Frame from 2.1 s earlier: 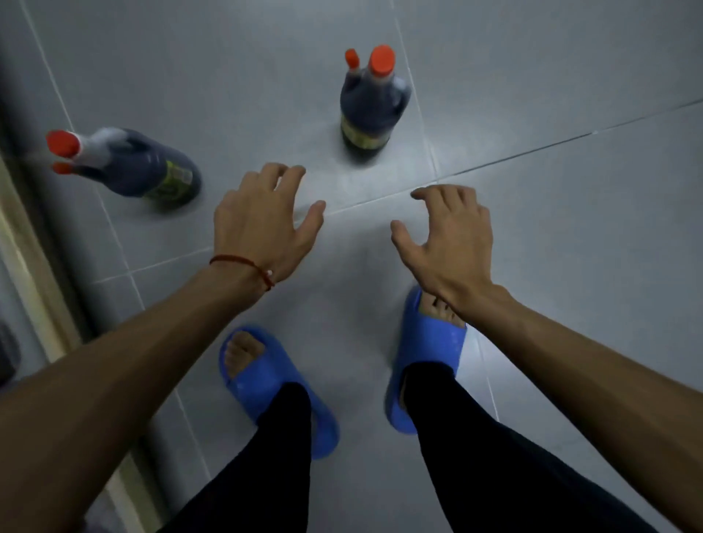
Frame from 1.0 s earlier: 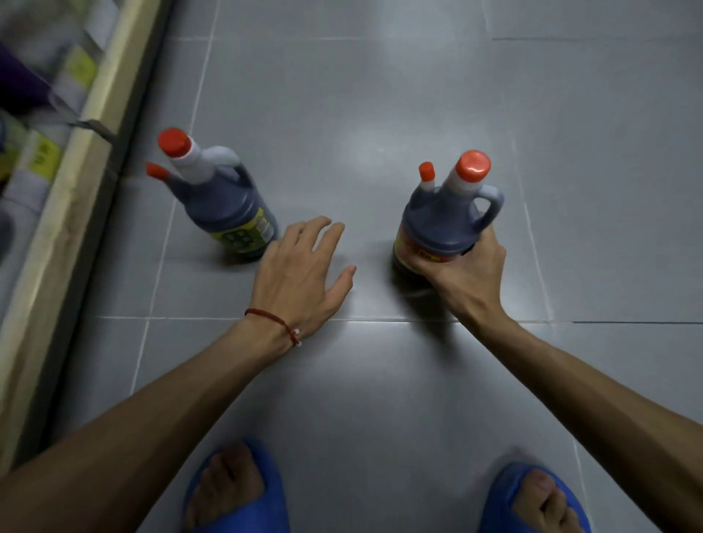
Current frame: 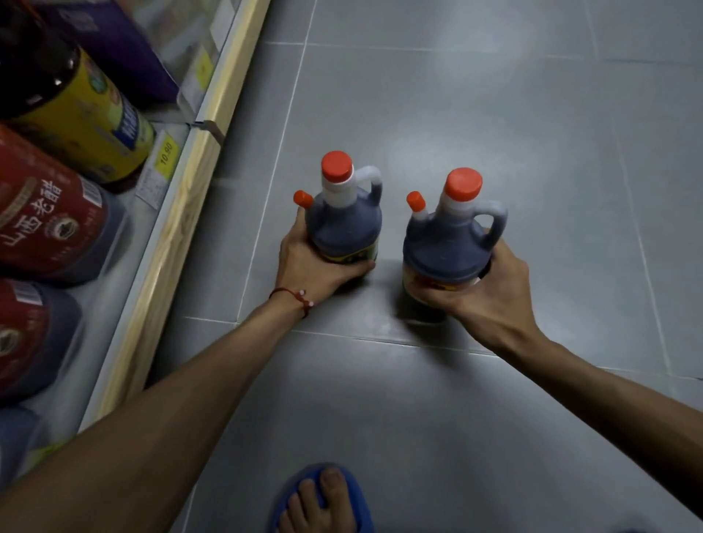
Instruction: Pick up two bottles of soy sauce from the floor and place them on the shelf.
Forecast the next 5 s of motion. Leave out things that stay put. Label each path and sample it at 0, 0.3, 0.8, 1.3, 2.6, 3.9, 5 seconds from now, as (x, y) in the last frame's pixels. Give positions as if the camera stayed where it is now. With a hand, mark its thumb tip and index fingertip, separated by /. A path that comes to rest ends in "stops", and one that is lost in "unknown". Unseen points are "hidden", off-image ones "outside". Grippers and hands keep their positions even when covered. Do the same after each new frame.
dark sauce bottle with green and yellow label: (344, 222) (353, 235) outside hidden hidden hidden hidden
dark sauce bottle with orange and pale yellow label: (447, 246) (456, 241) outside hidden hidden hidden hidden
left hand: (376, 258)/(328, 207) (385, 284)/(328, 219) (494, 105)/(225, 70) unknown
right hand: (417, 281)/(457, 230) (431, 277)/(467, 218) (609, 138)/outside unknown

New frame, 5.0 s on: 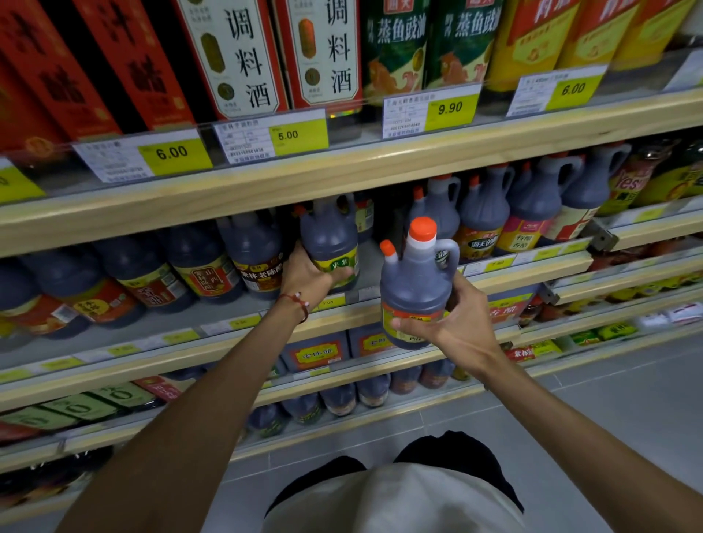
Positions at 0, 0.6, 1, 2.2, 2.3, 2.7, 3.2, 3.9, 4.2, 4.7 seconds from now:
dark sauce bottle with orange and pale yellow label: (415, 290) (401, 276) (412, 274) (380, 239) (379, 239) (380, 228) (380, 225) (373, 222) stops
left hand: (353, 269)/(327, 245) (402, 342)/(387, 286) (420, 305)/(384, 273) (386, 260)/(362, 247) (383, 261)/(359, 241) (374, 260)/(357, 238) (380, 260)/(356, 241) (363, 256)/(347, 247) (363, 255)/(347, 239) (366, 255)/(353, 235)
right hand: (393, 322)/(421, 277) (397, 326)/(400, 275) (415, 313)/(414, 252) (384, 261)/(398, 235) (383, 262)/(399, 236) (386, 263)/(396, 250) (397, 276)/(401, 246) (388, 277)/(392, 238) (384, 270)/(388, 235) (380, 270)/(384, 243)

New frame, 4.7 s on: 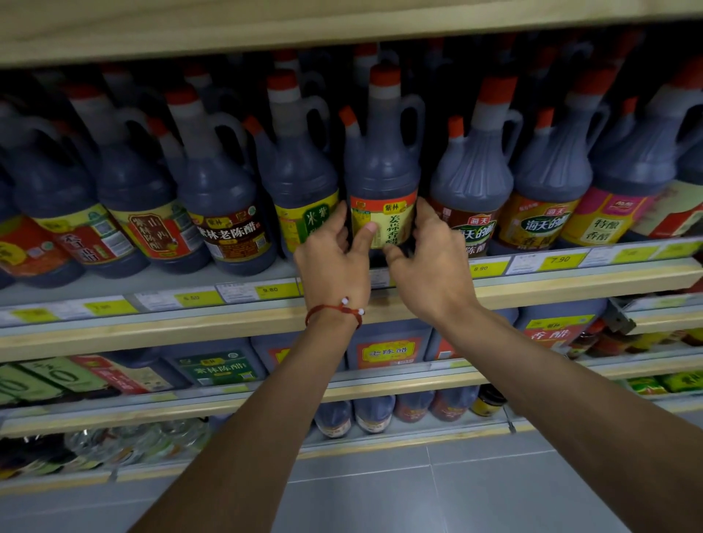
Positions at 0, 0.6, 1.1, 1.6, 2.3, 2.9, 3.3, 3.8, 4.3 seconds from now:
left hand: (371, 224)/(358, 196) (383, 223)/(364, 207) (380, 224)/(363, 209) (311, 247)/(293, 220) (283, 247)/(268, 197) (287, 222)/(276, 197) (282, 224)/(274, 205) (284, 224)/(271, 209) (285, 250)/(275, 212)
right hand: (390, 248)/(400, 212) (390, 239)/(400, 210) (395, 240)/(408, 205) (380, 261)/(389, 225) (309, 254)/(319, 207) (308, 242)/(322, 218) (306, 239)/(318, 219) (309, 237)/(330, 205) (314, 250)/(328, 218)

